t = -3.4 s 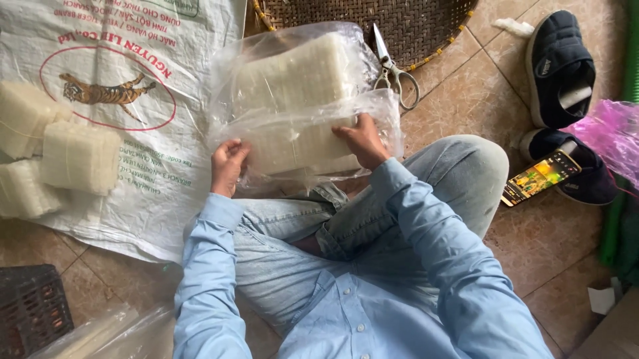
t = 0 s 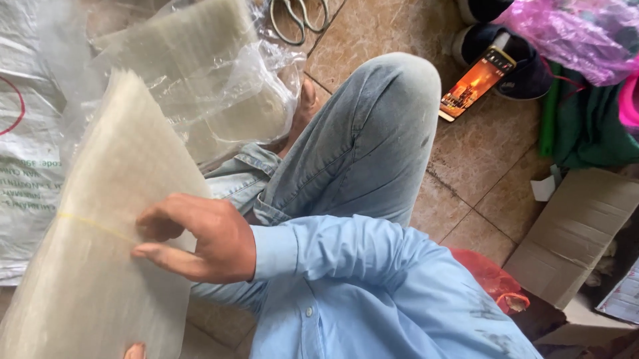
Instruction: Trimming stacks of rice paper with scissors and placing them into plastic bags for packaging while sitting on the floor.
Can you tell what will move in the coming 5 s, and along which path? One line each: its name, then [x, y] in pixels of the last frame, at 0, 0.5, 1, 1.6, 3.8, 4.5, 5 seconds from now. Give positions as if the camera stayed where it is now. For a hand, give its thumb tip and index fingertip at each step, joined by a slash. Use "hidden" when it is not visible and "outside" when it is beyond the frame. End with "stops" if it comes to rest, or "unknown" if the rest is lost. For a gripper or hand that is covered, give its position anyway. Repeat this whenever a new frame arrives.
stack of rice paper sheets: [110, 239] [105, 235] [126, 263] [123, 288] [170, 278] [156, 295] [157, 315]
yellow rubber band: [100, 227] [103, 214] [141, 205] [124, 144] hidden hidden hidden
right hand: [143, 253]/[145, 227] [146, 235]/[141, 228] [170, 230]/[172, 222] [182, 184]/[112, 30] [274, 223]/[269, 218] [260, 228]/[240, 225] [104, 220]/[70, 195]

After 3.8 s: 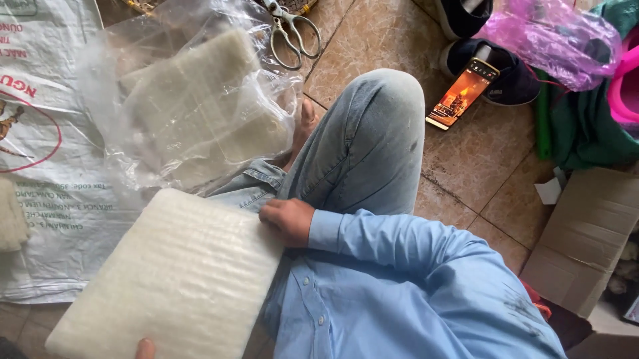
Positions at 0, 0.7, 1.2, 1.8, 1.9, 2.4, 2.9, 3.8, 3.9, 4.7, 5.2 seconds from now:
stack of rice paper sheets: [175, 284] [160, 299] [157, 311] [62, 317] [22, 310] [168, 108] [182, 113] [177, 92] [172, 93] [182, 101] [187, 98]
left hand: [80, 355]/[59, 343] [141, 357]/[118, 352] [190, 358]/[176, 358] outside outside [127, 153]/[102, 146] [147, 145]/[136, 148] [170, 149]/[151, 151] [170, 151]/[151, 154] [178, 146]/[142, 146] [183, 150]/[150, 144]
right hand: [269, 225]/[264, 221] [255, 229]/[235, 228] [104, 221]/[75, 200] [250, 180]/[242, 182] [257, 170]/[247, 169] [375, 10]/[360, 12] [301, 32]/[294, 6] [249, 106]/[239, 81] [246, 99]/[235, 80] [246, 119]/[232, 88] [247, 120]/[235, 87]

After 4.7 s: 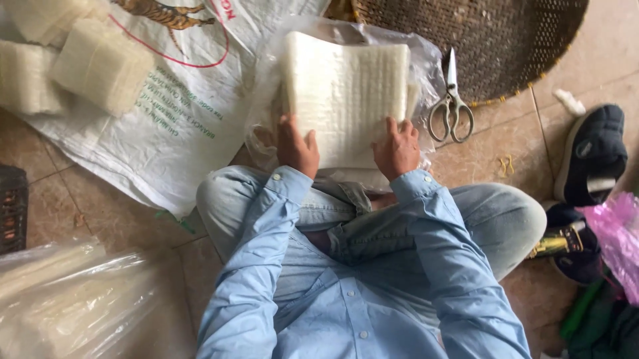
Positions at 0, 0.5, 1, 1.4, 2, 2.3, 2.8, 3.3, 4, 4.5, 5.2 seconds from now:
stack of rice paper sheets: [346, 103] [349, 102] [340, 108] [339, 104] [347, 103] [353, 101] [347, 106] [349, 105] [343, 108] [342, 108] [342, 115]
metal scissors: [451, 95] [451, 95] [451, 95] [449, 90] [469, 142] [381, 219] [360, 183] [360, 181] [359, 167] [364, 151] [360, 134]
left hand: [314, 129]/[295, 113] [313, 134]/[297, 114] [306, 132]/[292, 126] [304, 128]/[295, 118] [305, 126]/[297, 118] [311, 125]/[301, 118] [309, 129]/[300, 122] [309, 132]/[300, 125] [305, 136]/[298, 129] stops
right hand: [375, 147]/[388, 120] [373, 147]/[388, 120] [374, 149]/[389, 121] [438, 107]/[456, 103] [462, 163]/[454, 160] [384, 228]/[367, 244] [359, 192]/[350, 213] [361, 194]/[352, 211] [360, 178]/[347, 199] [365, 157]/[360, 201] [356, 141]/[346, 170]

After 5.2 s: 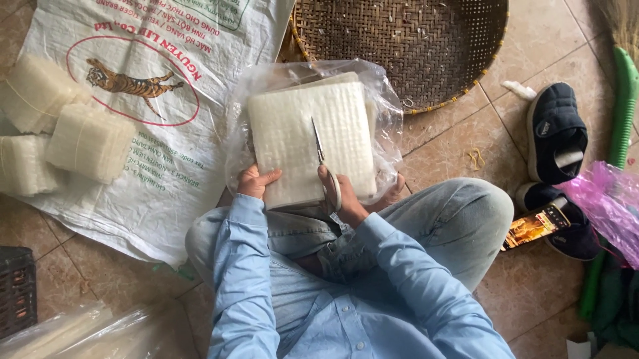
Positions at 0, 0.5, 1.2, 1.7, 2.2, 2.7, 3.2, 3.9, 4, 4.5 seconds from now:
stack of rice paper sheets: [310, 145] [311, 143] [300, 140] [274, 143] [310, 150] [316, 146] [287, 124] [269, 103] [274, 105] [283, 112]
metal scissors: [323, 160] [317, 142] [311, 122] [333, 114] [364, 118] [375, 135] [355, 145] [337, 185] [336, 185] [332, 188]
left hand: [280, 170]/[273, 166] [280, 172]/[273, 167] [279, 172]/[273, 164] [271, 172]/[263, 160] [269, 199]/[285, 168] [300, 171]/[274, 177] [264, 150]/[247, 146] [242, 142]/[228, 129] [246, 144]/[233, 127] [250, 150]/[242, 131]
right hand: [321, 167]/[319, 195] [316, 148]/[321, 177] [307, 131]/[318, 159] [317, 137]/[329, 151] [331, 156]/[345, 149] [336, 155]/[347, 154] [332, 171]/[343, 167] [335, 208]/[342, 208] [335, 208]/[342, 207] [332, 212]/[336, 204]

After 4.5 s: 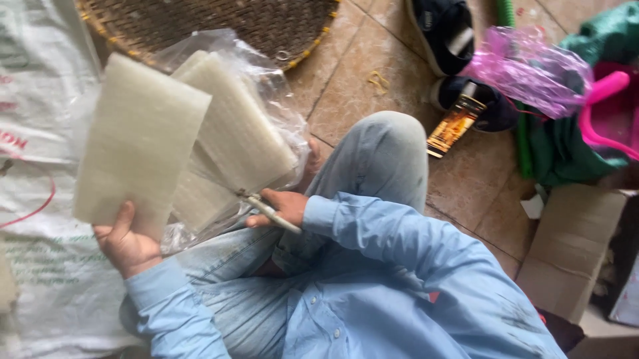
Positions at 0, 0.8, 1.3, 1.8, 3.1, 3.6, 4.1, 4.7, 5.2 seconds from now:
stack of rice paper sheets: [142, 145] [140, 150] [168, 159] [172, 160] [190, 166] [193, 174] [183, 179] [192, 160] [202, 156]
metal scissors: [245, 195] [245, 185] [233, 186] [235, 185] [228, 185] [212, 180] [207, 179] [240, 116] [225, 129]
left hand: [128, 207]/[106, 191] [145, 193]/[124, 193] [168, 193]/[142, 191] [169, 195]/[145, 191] [179, 196]/[159, 191] [181, 198]/[160, 192] [176, 197]/[157, 194] [215, 158]/[193, 157] [204, 153]/[172, 165]
right hand: [253, 223]/[261, 205] [249, 210]/[262, 206] [242, 211]/[250, 208] [244, 210]/[252, 206] [231, 196]/[249, 211] [216, 190]/[235, 212] [208, 188]/[233, 208] [245, 136]/[255, 133] [242, 148]/[250, 139]

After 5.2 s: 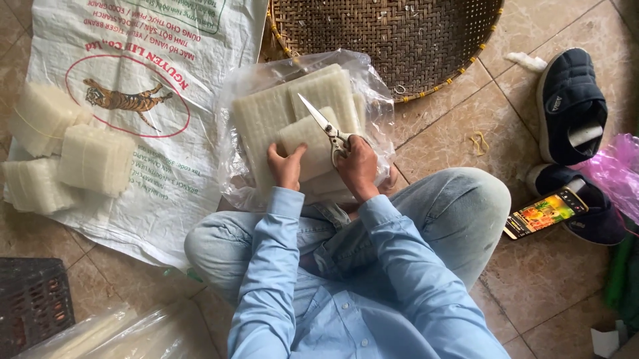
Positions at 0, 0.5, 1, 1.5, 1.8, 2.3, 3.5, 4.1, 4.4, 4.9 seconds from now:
stack of rice paper sheets: [308, 147] [282, 141] [160, 207] [150, 210] stops
half-size stack of rice paper: [324, 95] [324, 95] [324, 95] [324, 95] [318, 138] [307, 148] [282, 164] [191, 152] [209, 160] [232, 157]
metal scissors: [332, 133] [339, 126] [352, 124] [367, 130] [357, 127] [352, 129] [348, 147] [333, 188] [315, 190] [316, 185]
left hand: [306, 145]/[276, 144] [289, 146]/[271, 146] [157, 204]/[145, 214] [221, 170]/[209, 165] [320, 145]/[304, 145] [318, 153]/[306, 148] [297, 178]/[280, 185] [227, 164]/[208, 156] [246, 169]/[228, 159] [264, 170]/[248, 160]
right hand: [338, 153]/[348, 148] [344, 147]/[350, 145] [355, 147]/[360, 147] [360, 145]/[368, 145] [358, 147]/[366, 150] [352, 149]/[360, 151] [318, 165]/[335, 165] [333, 204]/[332, 213] [314, 209]/[317, 212] [315, 207]/[324, 215]

